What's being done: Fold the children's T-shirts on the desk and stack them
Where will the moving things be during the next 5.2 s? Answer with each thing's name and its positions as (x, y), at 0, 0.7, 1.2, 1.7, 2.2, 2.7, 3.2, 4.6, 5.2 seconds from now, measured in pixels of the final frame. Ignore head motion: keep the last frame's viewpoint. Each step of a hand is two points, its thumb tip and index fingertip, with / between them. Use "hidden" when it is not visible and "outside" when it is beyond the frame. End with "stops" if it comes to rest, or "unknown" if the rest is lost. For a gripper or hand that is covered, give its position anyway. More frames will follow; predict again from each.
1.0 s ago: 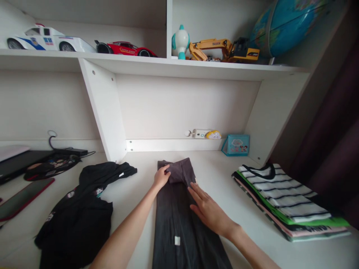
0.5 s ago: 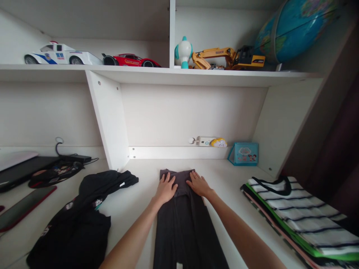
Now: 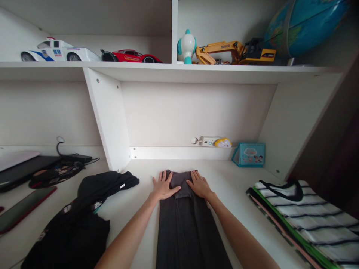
dark gray printed T-shirt: (186, 220) (191, 267) outside hidden (193, 255) (191, 256) hidden (202, 247) outside
left hand: (179, 187)/(171, 172) (178, 185)/(173, 172) outside outside (172, 199)/(170, 197) (171, 195)/(170, 192) (164, 194)/(179, 188) (179, 201)/(177, 186) (184, 224)/(183, 208)
right hand: (188, 181)/(192, 172) outside unknown

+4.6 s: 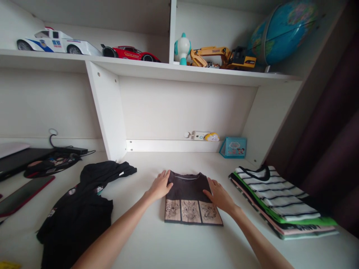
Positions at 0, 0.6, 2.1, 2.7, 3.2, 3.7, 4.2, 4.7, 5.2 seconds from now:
dark gray printed T-shirt: (191, 198) (195, 205) (275, 192) (271, 189) stops
black T-shirt with colorful round print: (83, 211) (83, 211) (83, 211) (97, 209) (187, 182) (211, 191) (199, 149) (196, 201) (190, 208)
left hand: (173, 184)/(171, 173) (177, 200)/(177, 189) (146, 169)/(144, 163) (150, 169)/(152, 169) (170, 200)/(173, 185) (139, 166)/(138, 168) (139, 130)/(144, 127) (146, 172)/(149, 171) (149, 180)/(145, 180)
right hand: (206, 190)/(207, 182) (212, 198)/(215, 200) (269, 183)/(265, 180) (215, 187)/(210, 182) (217, 199)/(212, 189) (248, 163)/(246, 160) (266, 147)/(259, 137) (228, 203)/(219, 198) (238, 209)/(228, 201)

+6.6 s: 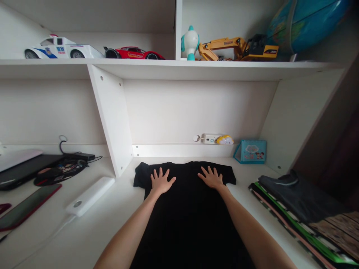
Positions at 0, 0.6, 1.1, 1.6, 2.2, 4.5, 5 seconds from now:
black T-shirt with colorful round print: (186, 222) (189, 216) (192, 230) (192, 230) (192, 230) hidden (205, 220)
white power strip with cord: (91, 197) (91, 197) (93, 189) (95, 184) (95, 178) stops

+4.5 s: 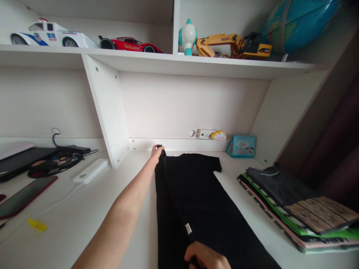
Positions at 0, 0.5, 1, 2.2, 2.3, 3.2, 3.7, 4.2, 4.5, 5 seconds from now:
black T-shirt with colorful round print: hidden (196, 207) (192, 206) (188, 207) (188, 207) (191, 206) (191, 205) (190, 205) (180, 204) (183, 212)

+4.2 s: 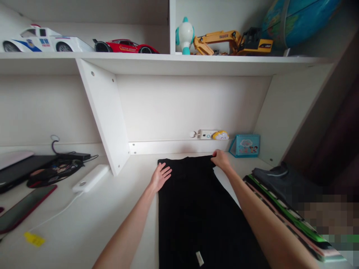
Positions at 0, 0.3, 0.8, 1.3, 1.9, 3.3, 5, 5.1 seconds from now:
black T-shirt with colorful round print: (195, 211) (185, 211) (188, 219) (187, 215) (185, 204) (182, 213) (190, 244) (195, 244)
left hand: (161, 163)/(166, 163) (160, 163)/(164, 162) (172, 168)/(174, 166) (174, 174)/(172, 165) (180, 180)/(184, 173) (178, 178)/(179, 172) outside (163, 260)/(171, 240)
right hand: (209, 157)/(211, 156) (170, 171)/(169, 166) outside/(233, 268) unknown

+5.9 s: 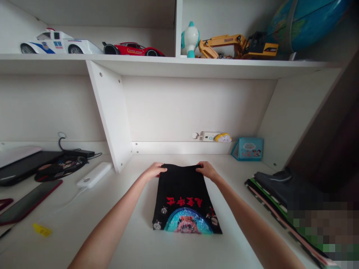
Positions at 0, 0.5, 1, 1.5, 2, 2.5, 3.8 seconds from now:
black T-shirt with colorful round print: (185, 199) (185, 195) (196, 203) (196, 210) (196, 206) (197, 201) (196, 201)
left hand: (168, 172)/(168, 172) (169, 167)/(169, 165) (159, 205)/(164, 200) (201, 225)/(204, 213) (192, 193)/(197, 186) (194, 187)/(200, 182) (182, 207)/(175, 191)
right hand: (196, 169)/(196, 169) (199, 164)/(200, 163) (228, 242)/(216, 231) (221, 204)/(215, 199) outside/(162, 253) outside/(196, 244) (217, 204)/(220, 203)

